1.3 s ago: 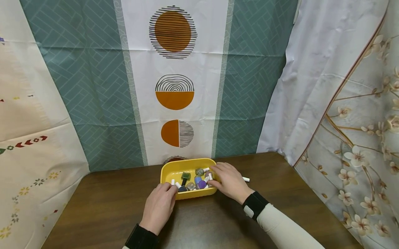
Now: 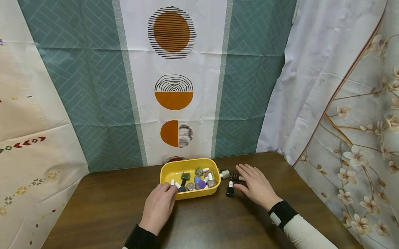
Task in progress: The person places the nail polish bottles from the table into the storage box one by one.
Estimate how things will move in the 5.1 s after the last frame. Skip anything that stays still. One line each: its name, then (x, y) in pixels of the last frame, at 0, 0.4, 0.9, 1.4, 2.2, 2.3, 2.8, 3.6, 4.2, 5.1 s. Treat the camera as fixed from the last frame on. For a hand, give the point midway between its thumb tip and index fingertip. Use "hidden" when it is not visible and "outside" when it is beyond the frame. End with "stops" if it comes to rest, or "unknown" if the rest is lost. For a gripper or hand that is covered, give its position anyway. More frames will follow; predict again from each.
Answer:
dark red nail polish bottle with white cap: (237, 177) (237, 177) (237, 177) (237, 177) (236, 177) (235, 176) (235, 177) (236, 175) (232, 174) (222, 174)
right hand: (234, 177) (236, 175) (235, 174) (233, 174) (233, 178) (233, 178) (233, 179) (233, 177) (230, 176) (219, 177)

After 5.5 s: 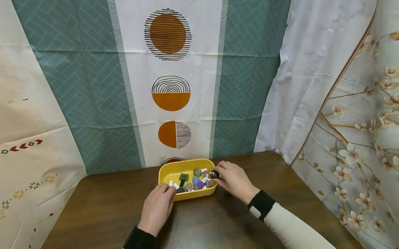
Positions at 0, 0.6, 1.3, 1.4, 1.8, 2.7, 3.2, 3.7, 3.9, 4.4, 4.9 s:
dark red nail polish bottle with white cap: (214, 175) (207, 176) (205, 178) (204, 179) (203, 180) (197, 188) stops
right hand: (212, 177) (204, 179) (202, 181) (201, 181) (201, 182) (205, 179) (217, 177) (225, 185) (226, 187) stops

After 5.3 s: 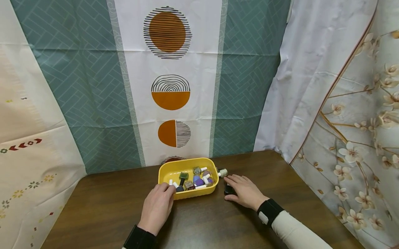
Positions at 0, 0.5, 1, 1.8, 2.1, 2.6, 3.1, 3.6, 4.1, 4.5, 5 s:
black square nail polish bottle with white cap: (229, 190) (229, 190) (229, 189) (229, 188) (229, 187) (229, 185) (227, 181) (223, 176) (217, 175) (208, 175) (203, 177)
right hand: (224, 189) (224, 188) (224, 188) (224, 187) (225, 186) (224, 183) (223, 180) (219, 176) (213, 174) (205, 175) (199, 177)

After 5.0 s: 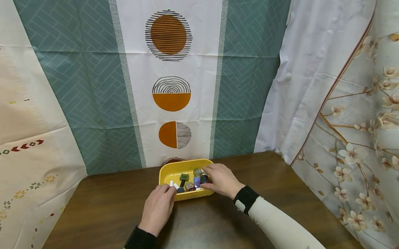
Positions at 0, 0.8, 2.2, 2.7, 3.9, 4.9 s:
right hand: (199, 178) (196, 180) (209, 172) (217, 172) (220, 173) (221, 176)

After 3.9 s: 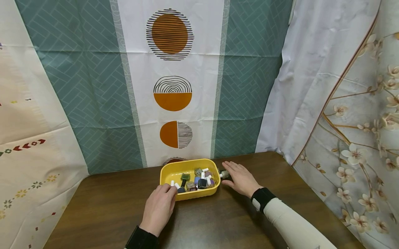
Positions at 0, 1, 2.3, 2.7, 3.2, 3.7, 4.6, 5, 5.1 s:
pale green nail polish bottle with white cap: (224, 175) (224, 175) (226, 179) (227, 183) (229, 185) (231, 186) (230, 183) (228, 182) (227, 181)
right hand: (221, 173) (222, 176) (224, 182) (225, 186) (227, 188) (230, 189) (229, 186) (226, 184) (225, 184)

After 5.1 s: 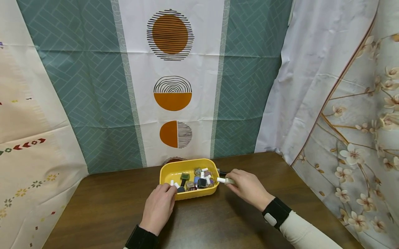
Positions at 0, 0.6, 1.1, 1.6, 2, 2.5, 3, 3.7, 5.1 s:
pale green nail polish bottle with white cap: (226, 181) (218, 179) (207, 178) (198, 178) (194, 179) (192, 180) (189, 181) stops
right hand: (225, 184) (216, 182) (205, 180) (196, 182) (193, 182) (191, 183) (187, 183) (186, 184) (204, 171)

